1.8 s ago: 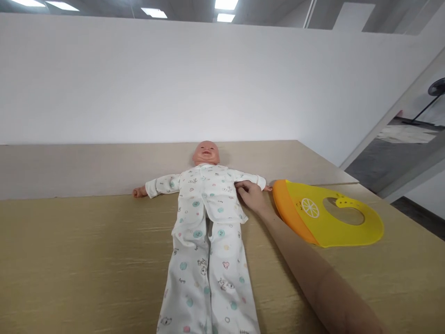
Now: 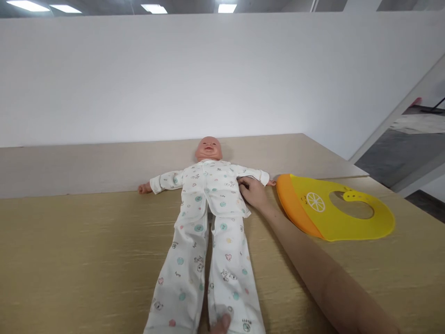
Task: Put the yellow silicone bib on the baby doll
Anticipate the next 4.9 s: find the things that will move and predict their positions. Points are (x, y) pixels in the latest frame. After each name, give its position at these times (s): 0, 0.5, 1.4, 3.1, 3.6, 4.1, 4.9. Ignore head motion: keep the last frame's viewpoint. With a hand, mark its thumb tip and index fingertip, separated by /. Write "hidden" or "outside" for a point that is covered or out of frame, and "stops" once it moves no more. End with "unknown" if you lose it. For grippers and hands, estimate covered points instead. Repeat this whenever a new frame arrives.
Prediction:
yellow silicone bib: (322, 206) (322, 206) (322, 206) (322, 206) (325, 209) hidden (211, 207)
left hand: (224, 145)/(223, 150) (227, 148)/(226, 150) (228, 174)/(225, 171) (188, 262)/(221, 229) unknown

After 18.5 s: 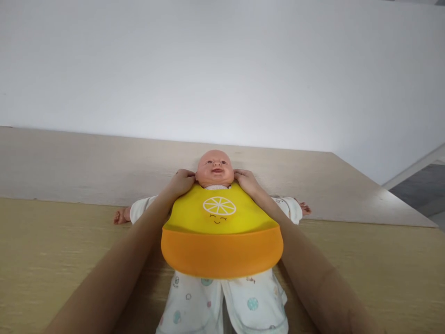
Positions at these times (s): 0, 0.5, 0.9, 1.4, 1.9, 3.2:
left hand: (195, 180)/(199, 185) (196, 178)/(198, 183) (194, 178)/(198, 179) (194, 179)/(198, 181) (198, 179)/(205, 181) (147, 233)/(158, 218)
right hand: (235, 176)/(227, 178) (234, 177)/(225, 174) (234, 178)/(225, 173) (234, 177)/(224, 175) (239, 179)/(229, 178) (291, 231)/(279, 216)

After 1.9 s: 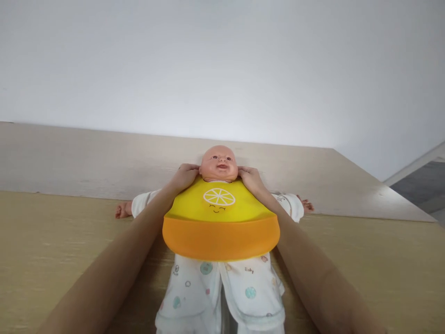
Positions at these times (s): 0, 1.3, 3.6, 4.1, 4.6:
left hand: (199, 174)/(205, 176) (148, 225)/(159, 212) unknown
right hand: (239, 174)/(229, 173) (290, 224)/(278, 210) unknown

